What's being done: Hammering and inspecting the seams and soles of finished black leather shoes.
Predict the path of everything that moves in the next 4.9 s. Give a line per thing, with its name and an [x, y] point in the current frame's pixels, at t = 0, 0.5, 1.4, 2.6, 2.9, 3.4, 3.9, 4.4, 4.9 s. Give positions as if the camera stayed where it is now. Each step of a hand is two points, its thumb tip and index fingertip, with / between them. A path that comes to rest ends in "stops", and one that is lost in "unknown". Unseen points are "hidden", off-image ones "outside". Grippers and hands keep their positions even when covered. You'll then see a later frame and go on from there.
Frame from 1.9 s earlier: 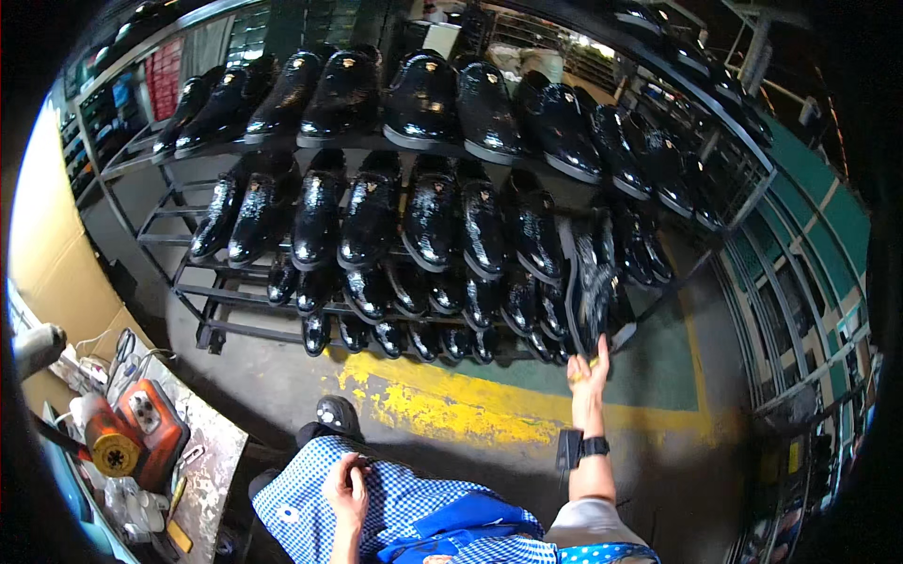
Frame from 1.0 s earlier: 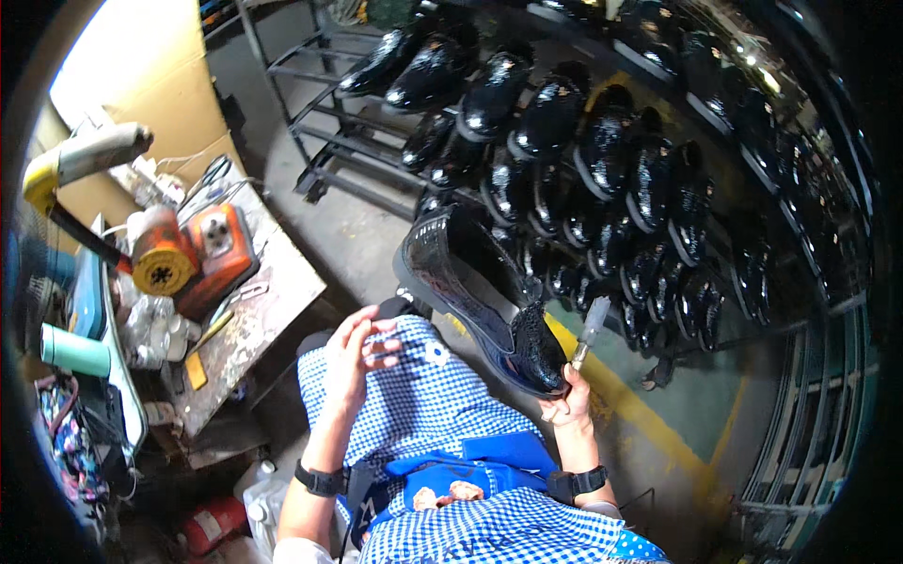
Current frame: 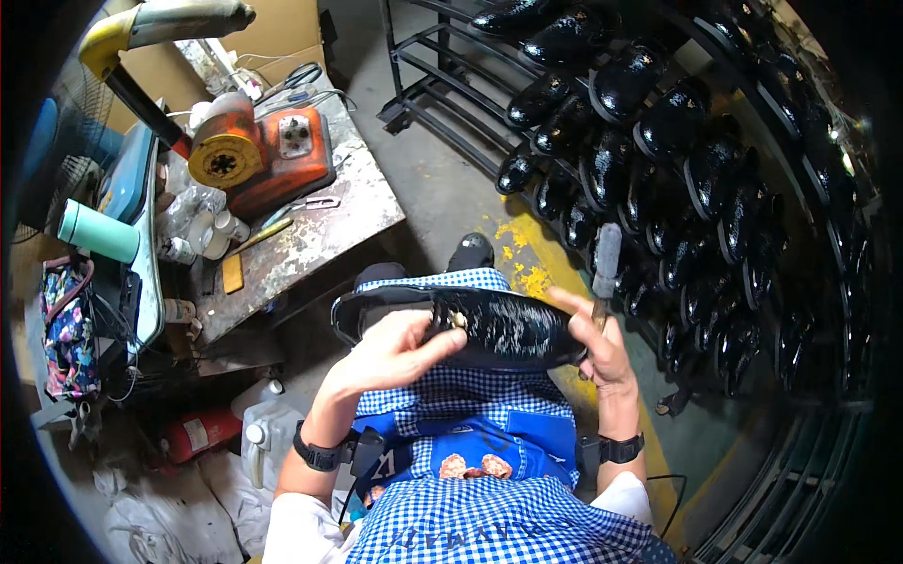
gray-headed metal tapping tool: [605, 268] [505, 290] [492, 223] [514, 224] [503, 233] [472, 263] [484, 240] [471, 278] [460, 290]
glossy black loafer: [463, 327] [463, 282] [456, 286] [472, 287] [471, 287] [445, 294] stops
left hand: [459, 338]/[457, 345] [430, 278]/[448, 272] [417, 291]/[439, 280] [447, 286]/[467, 283] [439, 277]/[463, 278] [402, 275]/[436, 272] [412, 278]/[445, 287] [402, 278]/[440, 283] [405, 281]/[438, 288]
right hand: [573, 320]/[555, 298] [532, 334]/[533, 302] [532, 267]/[521, 240] [550, 263]/[541, 235] [540, 274]/[529, 247] [513, 299]/[497, 277] [512, 284]/[510, 257] [488, 320]/[488, 296] [495, 323]/[488, 300]

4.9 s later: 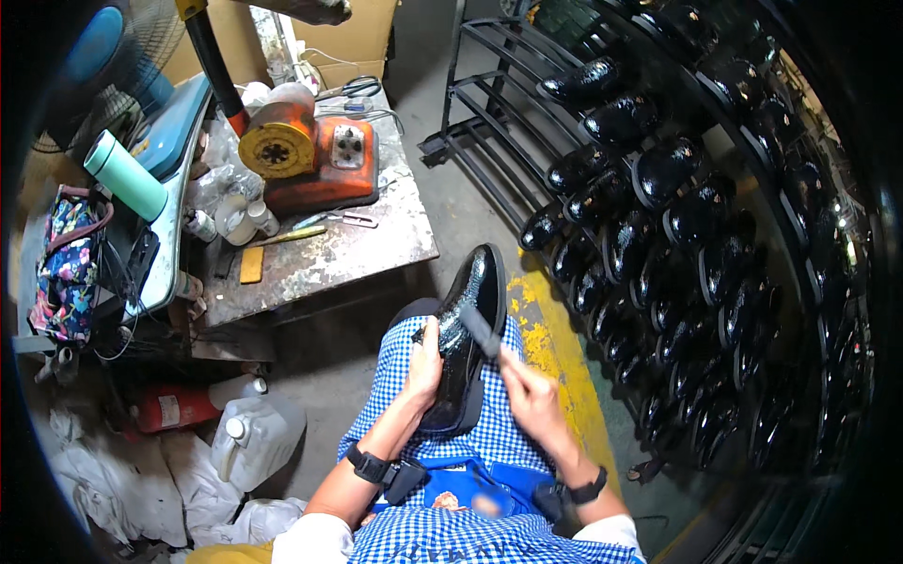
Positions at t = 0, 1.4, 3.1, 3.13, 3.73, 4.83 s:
gray-headed metal tapping tool: [483, 334] [472, 300] [762, 457] [767, 446] [761, 460] [680, 442]
glossy black loafer: [466, 336] [462, 339] [775, 424] [775, 419] [776, 376] [776, 376]
glossy black loafer: hidden hidden [780, 426] [780, 426] [765, 408] [613, 367]
left hand: [431, 315]/[457, 328] [419, 313]/[451, 309] [539, 371]/[550, 361] [538, 371]/[549, 360] [543, 378]/[555, 366] [541, 323]/[540, 315]
right hand: [509, 370]/[507, 349] [523, 326]/[505, 306] [751, 433]/[754, 436] [754, 421]/[754, 425] [766, 437]/[749, 445] [648, 438]/[637, 438]

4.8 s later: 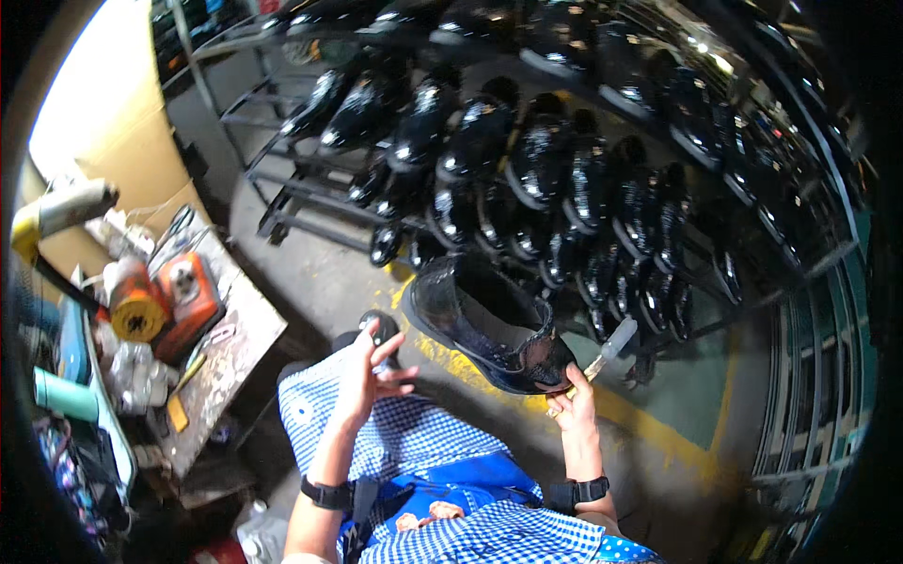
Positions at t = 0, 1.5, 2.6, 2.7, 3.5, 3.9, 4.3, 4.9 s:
gray-headed metal tapping tool: [611, 347] [740, 333] [747, 332] [745, 322] [671, 387] [594, 357] [563, 355] [460, 312]
glossy black loafer: [490, 324] [716, 275] [698, 252] stops
glossy black loafer: [725, 268] hidden [725, 283] [721, 280] [640, 308] [477, 333] [427, 382] [356, 309]
left hand: [367, 337]/[380, 326] [406, 372]/[413, 342] [424, 372]/[429, 347] [422, 373]/[428, 348] [420, 370]/[427, 353] [358, 344]/[366, 332] [319, 367]/[340, 343] [294, 375]/[296, 357]
right hand: [571, 365]/[563, 370] [720, 303]/[718, 307] [737, 301]/[722, 315] [736, 299]/[721, 311] [654, 390]/[645, 387] [570, 379]/[558, 382] [526, 405]/[527, 364] [430, 350]/[427, 358]

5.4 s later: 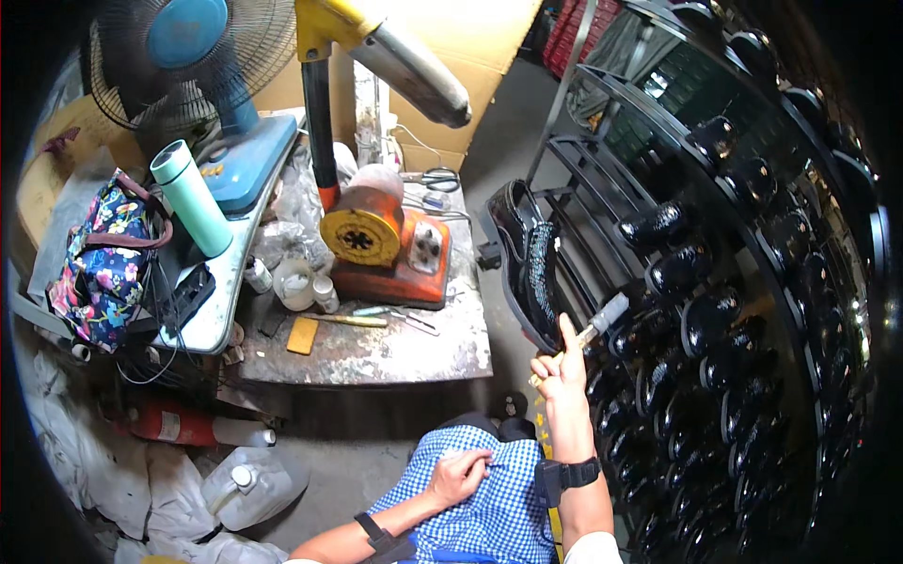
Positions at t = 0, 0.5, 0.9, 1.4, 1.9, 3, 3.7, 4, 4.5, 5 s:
gray-headed metal tapping tool: [602, 320] [560, 224] [555, 238] [705, 531] outside [629, 313] [603, 282] [602, 332] [500, 498] [607, 446]
glossy black loafer: [528, 265] [481, 187] [475, 190] [700, 442] outside hidden hidden hidden hidden hidden
glossy black loafer: [628, 299] [628, 299] [628, 299] [628, 299] [628, 299] [628, 299] [590, 312] [560, 327] [535, 393] [506, 430]
left hand: [483, 461]/[489, 455] [486, 457]/[491, 454] [480, 458]/[484, 453] [455, 443]/[463, 443] [463, 436]/[468, 432] [482, 461]/[491, 459] [493, 463]/[501, 461] [484, 457]/[495, 456] [508, 414]/[496, 384] [453, 414]/[459, 403]
right hand: [564, 321]/[547, 330] [523, 222]/[504, 226] [520, 234]/[509, 238] [669, 530]/[659, 511] outside [637, 340]/[653, 323] [595, 317]/[601, 308] [576, 360]/[583, 345] [552, 469]/[536, 452] [583, 477]/[592, 441]

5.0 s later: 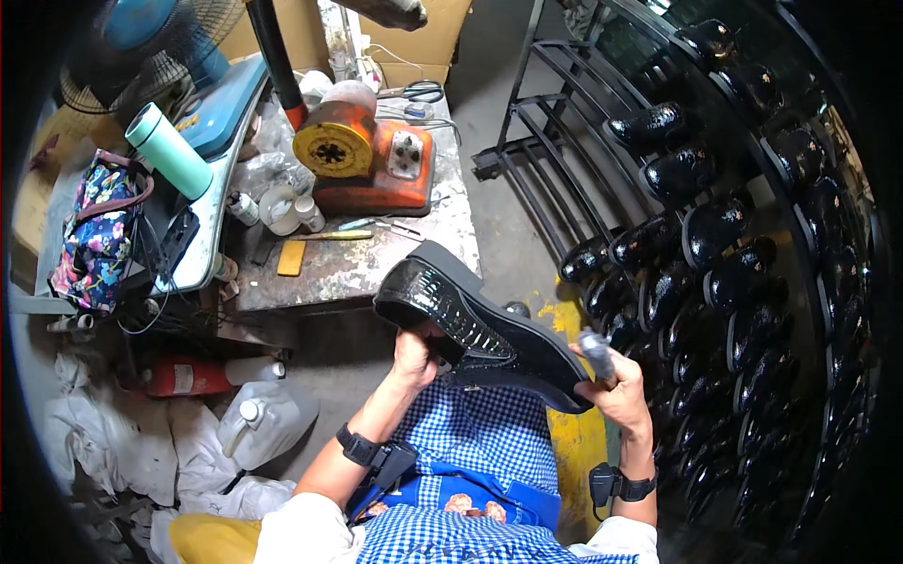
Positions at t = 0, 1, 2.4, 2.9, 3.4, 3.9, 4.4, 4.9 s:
gray-headed metal tapping tool: [597, 357] [616, 215] [647, 348] [631, 355] [608, 286] [555, 144] [517, 106] [616, 302]
glossy black loafer: [480, 331] [609, 195] stops
glossy black loafer: [637, 250] [637, 250] [578, 334] [514, 344] [492, 247] [463, 108] [433, 85] [554, 236]
left hand: [437, 322]/[443, 311] [481, 338]/[489, 329] [480, 330]/[482, 316] [500, 321]/[476, 291] [450, 267]/[439, 250] [470, 331]/[472, 317] [470, 329]/[471, 315] [457, 326]/[463, 316]
right hand: [571, 390]/[580, 351] [602, 220]/[600, 227] [610, 373]/[610, 353] [579, 364]/[584, 342] [558, 319]/[548, 292] [512, 155]/[513, 167] [478, 109]/[475, 120] [574, 311]/[569, 297]

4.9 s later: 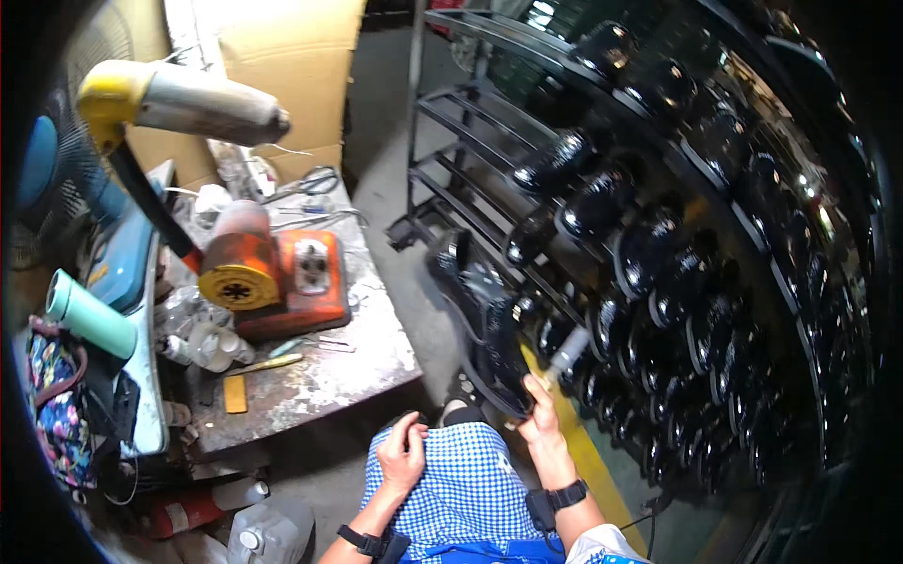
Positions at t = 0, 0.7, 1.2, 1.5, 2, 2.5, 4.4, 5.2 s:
gray-headed metal tapping tool: [566, 355] [588, 293] [592, 298] [621, 389] [581, 481] [556, 410] [492, 431] [615, 335]
glossy black loafer: [483, 321] [571, 278] stops
glossy black loafer: [610, 323] [610, 323] [597, 353] [574, 390] [513, 459] [449, 424] [445, 308] [607, 331]
left hand: [412, 427]/[415, 416] [414, 426]/[419, 418] [430, 425]/[435, 416] [425, 425]/[429, 416] [503, 444]/[441, 399] [410, 393]/[379, 366] [406, 431]/[410, 420] [411, 426]/[416, 416]
right hand: [525, 379]/[516, 363] [573, 310]/[574, 315] [595, 330]/[606, 316] [582, 411]/[590, 400] [537, 479]/[535, 464] [536, 466]/[525, 421] [484, 390]/[507, 360] [601, 342]/[610, 341]

